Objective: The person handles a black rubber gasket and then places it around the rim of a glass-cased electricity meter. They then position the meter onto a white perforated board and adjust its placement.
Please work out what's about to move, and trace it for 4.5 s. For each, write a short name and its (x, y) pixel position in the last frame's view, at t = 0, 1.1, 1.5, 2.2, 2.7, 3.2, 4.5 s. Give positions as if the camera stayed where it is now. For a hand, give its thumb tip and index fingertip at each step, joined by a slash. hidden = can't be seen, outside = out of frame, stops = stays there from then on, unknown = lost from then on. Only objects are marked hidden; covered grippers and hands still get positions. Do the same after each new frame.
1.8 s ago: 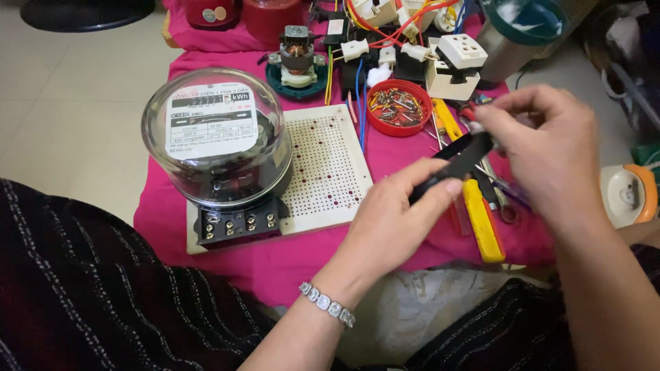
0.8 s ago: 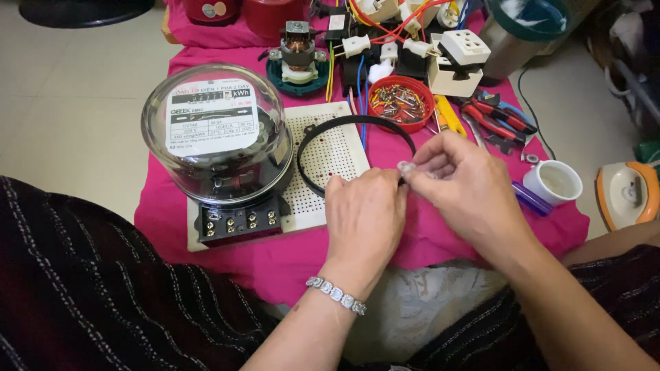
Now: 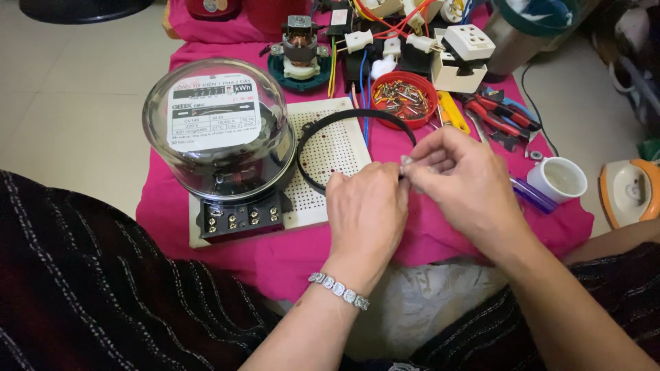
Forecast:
black gasket ring: (357, 153) (391, 142) (427, 140) (422, 165) (421, 165) (417, 164) (417, 177)
dirty cotton wad: (406, 163) (435, 127) (460, 94) (428, 115) (433, 103) (428, 116) (413, 140)
left hand: (402, 181)/(395, 182) (429, 175)/(424, 166) (427, 158)/(435, 153) (414, 156)/(424, 141) (377, 139)/(387, 183) (371, 133)/(389, 172) (385, 133)/(406, 177)
right hand: (413, 172)/(415, 163) (447, 122)/(439, 120) (479, 97)/(470, 94) (443, 115)/(436, 104) (453, 114)/(440, 99) (433, 124)/(418, 95) (424, 137)/(400, 116)

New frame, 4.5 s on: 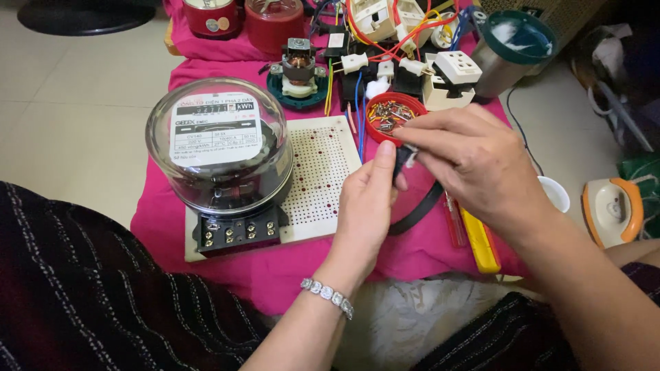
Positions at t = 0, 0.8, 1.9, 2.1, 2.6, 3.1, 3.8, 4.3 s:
black gasket ring: (415, 191) (420, 189) (425, 124) (419, 122) (393, 121) (381, 110) (408, 128) (384, 132)
dirty cotton wad: (410, 156) (424, 135) (411, 168) (414, 159) (399, 160) (368, 196) (397, 163) (381, 181)
left hand: (384, 148)/(403, 191) (387, 147)/(402, 195) (389, 135)/(410, 191) (384, 139)/(404, 194) (345, 122)/(383, 173) (304, 124)/(366, 169) (357, 112)/(367, 174) (333, 121)/(342, 173)
right hand: (421, 152)/(399, 133) (437, 138)/(418, 123) (413, 153)/(418, 160) (407, 158)/(414, 176) (401, 144)/(402, 160) (360, 172)/(356, 196) (404, 152)/(396, 176) (380, 167)/(377, 185)

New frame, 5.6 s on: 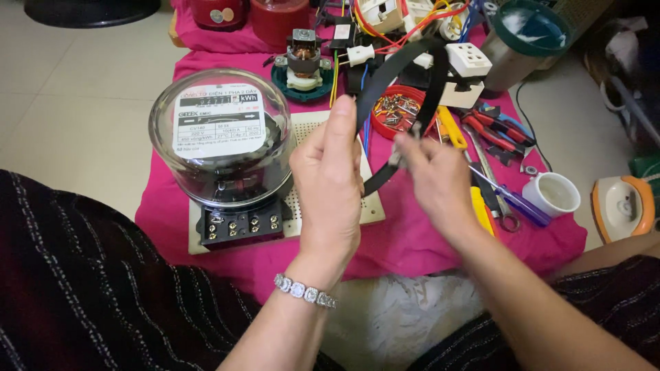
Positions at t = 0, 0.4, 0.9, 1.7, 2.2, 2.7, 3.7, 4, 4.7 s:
black gasket ring: (398, 115) (400, 101) (401, 114) (401, 120) (389, 130) (423, 119) (392, 135) (403, 138) (412, 140)
dirty cotton wad: (397, 156) (370, 183) (400, 156) (412, 146) (405, 160) (414, 154) (407, 160) (383, 177) (372, 182)
left hand: (338, 110)/(350, 162) (332, 109)/(350, 161) (352, 104)/(369, 150) (356, 91)/(366, 149) (338, 106)/(356, 149) (388, 115)/(393, 172) (335, 126)/(341, 123) (359, 129)/(363, 120) (364, 131)/(374, 124)
right hand: (402, 138)/(408, 175) (373, 163)/(366, 186) (410, 139)/(407, 156) (414, 125)/(428, 152) (405, 143)/(411, 161) (418, 138)/(434, 159) (411, 173)/(412, 158) (393, 187)/(385, 177) (373, 193)/(361, 176)

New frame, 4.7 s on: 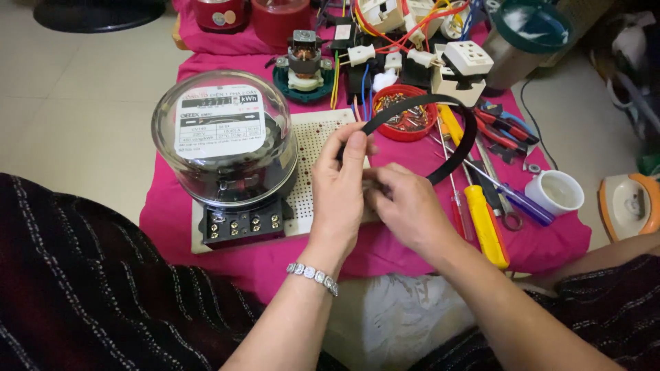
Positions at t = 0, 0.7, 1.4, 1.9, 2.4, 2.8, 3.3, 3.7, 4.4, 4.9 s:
black gasket ring: (408, 144) (437, 205) (405, 156) (385, 155) (403, 196) (404, 188) (399, 185) (393, 214) (400, 209) (404, 208)
dirty cotton wad: (371, 185) (379, 179) (386, 173) (472, 128) (386, 138) (432, 138) (434, 150) (404, 155) (420, 156) (400, 135)
left hand: (360, 136)/(371, 128) (392, 144)/(395, 173) (338, 136)/(363, 144) (326, 135)/(350, 141) (373, 147)/(391, 154) (361, 152)/(383, 163) (359, 152)/(380, 163) (364, 148)/(388, 175) (364, 156)/(375, 182) (365, 153)/(378, 176)
right hand: (372, 197)/(360, 179) (374, 198)/(367, 182) (384, 180)/(388, 165) (473, 133)/(479, 126) (398, 143)/(386, 129) (425, 147)/(426, 128) (422, 153)/(425, 142) (402, 160)/(392, 147) (415, 159)/(412, 149) (407, 145)/(406, 130)

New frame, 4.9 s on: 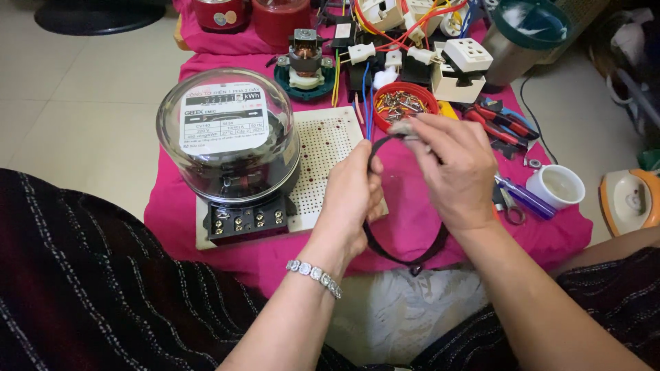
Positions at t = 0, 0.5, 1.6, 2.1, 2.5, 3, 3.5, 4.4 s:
black gasket ring: (406, 201) (406, 199) (406, 180) (401, 180) (398, 160) (394, 193) (383, 181) (395, 168)
dirty cotton wad: (402, 129) (404, 132) (436, 134) (426, 124) (438, 137) (422, 133) (415, 137) (433, 146)
left hand: (367, 146)/(380, 169) (362, 149)/(377, 172) (346, 121)/(386, 165) (358, 126)/(381, 155) (345, 125)/(370, 154) (382, 139)/(386, 162) (367, 133)/(376, 158) (349, 109)/(350, 133)
right hand: (409, 138)/(409, 123) (403, 141)/(400, 126) (441, 136)/(439, 124) (425, 129)/(419, 114) (435, 140)/(441, 132) (419, 141)/(416, 120) (415, 150)/(420, 139) (435, 147)/(440, 146)

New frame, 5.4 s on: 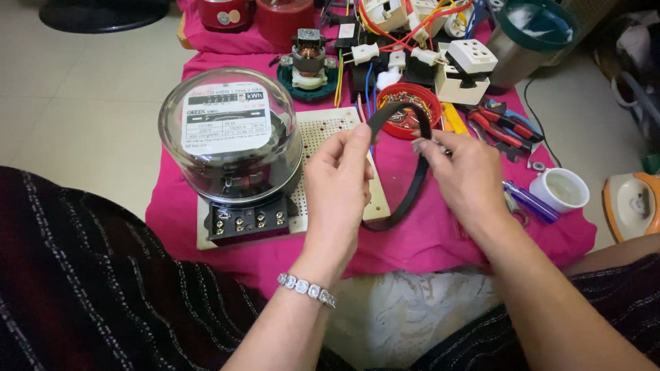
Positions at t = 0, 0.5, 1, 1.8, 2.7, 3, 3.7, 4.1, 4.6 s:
black gasket ring: (394, 165) (390, 148) (389, 158) (394, 138) (407, 136) (399, 139) (416, 162) (406, 176) (404, 183)
dirty cotton wad: (427, 146) (448, 116) (457, 137) (458, 115) (459, 98) (431, 93) (465, 84) (486, 88) (449, 118)
left hand: (361, 131)/(374, 144) (343, 123)/(358, 132) (315, 150)/(329, 154) (415, 167)/(414, 154) (385, 153)/(399, 156) (386, 144)/(387, 155) (345, 126)/(359, 154) (345, 136)/(357, 160) (356, 143)/(369, 168)
right hand: (424, 146)/(425, 137) (455, 121)/(446, 122) (466, 124)/(438, 129) (472, 101)/(461, 103) (464, 94)/(456, 97) (440, 98)/(437, 90) (476, 95)/(465, 77) (498, 94)/(491, 80) (456, 126)/(444, 118)

